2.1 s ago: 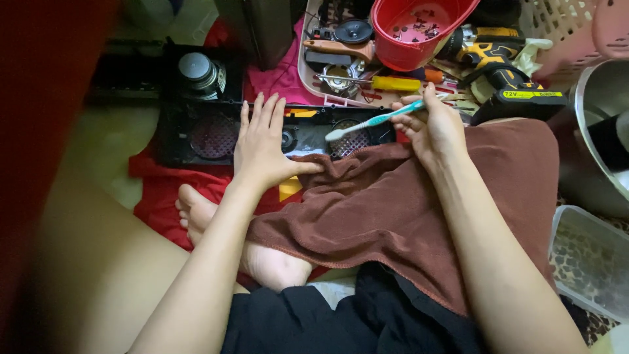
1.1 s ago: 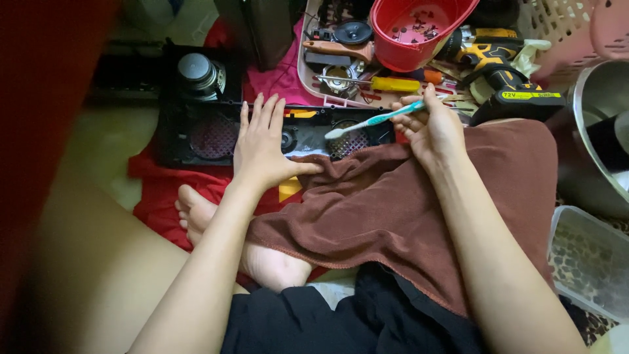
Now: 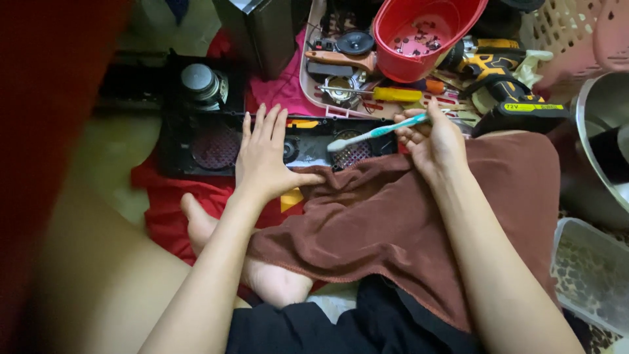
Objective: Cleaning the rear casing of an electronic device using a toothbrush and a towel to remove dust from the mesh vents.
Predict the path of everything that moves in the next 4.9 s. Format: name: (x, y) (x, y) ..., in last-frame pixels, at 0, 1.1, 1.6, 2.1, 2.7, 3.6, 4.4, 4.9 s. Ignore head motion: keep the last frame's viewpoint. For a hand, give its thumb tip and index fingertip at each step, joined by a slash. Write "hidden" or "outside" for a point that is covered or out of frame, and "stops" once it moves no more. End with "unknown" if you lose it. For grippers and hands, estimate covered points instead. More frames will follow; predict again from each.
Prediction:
right hand: (438, 97)/(410, 112) (422, 102)/(415, 111) (449, 95)/(431, 107) (435, 98)/(420, 111) stops

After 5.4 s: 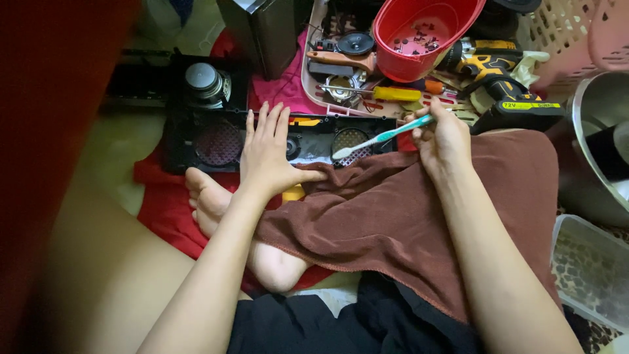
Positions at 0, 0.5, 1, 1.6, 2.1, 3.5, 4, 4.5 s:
right hand: (440, 95)/(423, 109) (443, 94)/(425, 107) (440, 95)/(421, 109) (442, 96)/(422, 108) (441, 96)/(421, 109) (453, 98)/(430, 109) (458, 92)/(433, 108) (456, 92)/(433, 107)

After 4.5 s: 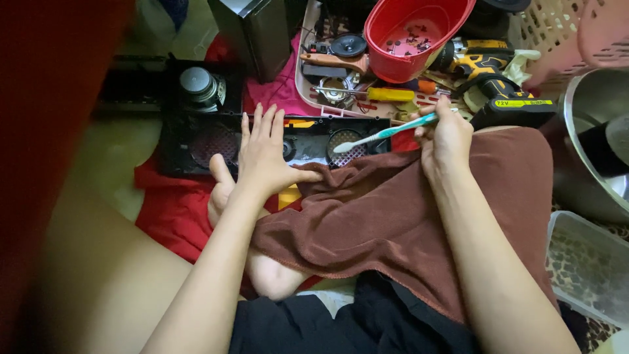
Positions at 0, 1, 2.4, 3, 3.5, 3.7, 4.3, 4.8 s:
teal and white toothbrush: (391, 131) (393, 129) (391, 136) (390, 135) (384, 133) stops
right hand: (449, 93)/(427, 108) (448, 96)/(427, 109) (447, 95)/(426, 110) (442, 97)/(424, 110) (420, 96)/(413, 110) (411, 98)/(405, 112) (422, 96)/(412, 108) (417, 99)/(409, 111)

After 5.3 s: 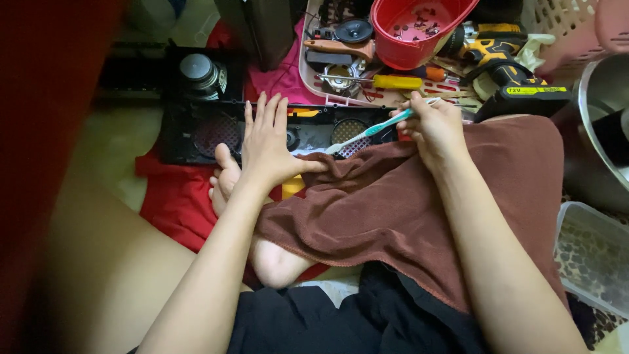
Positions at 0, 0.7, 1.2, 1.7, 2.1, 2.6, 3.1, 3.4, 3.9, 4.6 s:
teal and white toothbrush: (380, 127) (381, 124) (380, 120) (378, 124) (377, 127) (377, 126) (377, 126) (378, 126) (379, 125) (390, 118)
right hand: (416, 91)/(409, 103) (421, 86)/(413, 102) (423, 87)/(412, 101) (416, 89)/(408, 103) (411, 90)/(409, 103) (414, 87)/(408, 102) (414, 87)/(405, 103) (416, 88)/(411, 100) (419, 88)/(410, 102) (438, 84)/(423, 98)

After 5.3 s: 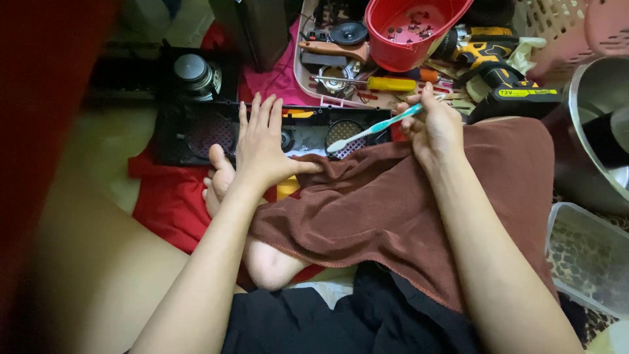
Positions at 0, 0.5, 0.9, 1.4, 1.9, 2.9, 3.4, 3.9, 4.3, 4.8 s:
teal and white toothbrush: (384, 124) (382, 124) (385, 123) (383, 126) (378, 121) (344, 124) (340, 125) (356, 114) (353, 116) (349, 119)
right hand: (433, 82)/(415, 96) (435, 82)/(413, 97) (438, 83)/(414, 98) (433, 80)/(411, 97) (435, 84)/(408, 98) (363, 111)/(367, 106) (361, 112)/(362, 108) (380, 105)/(377, 102) (378, 104)/(372, 104) (382, 93)/(366, 107)

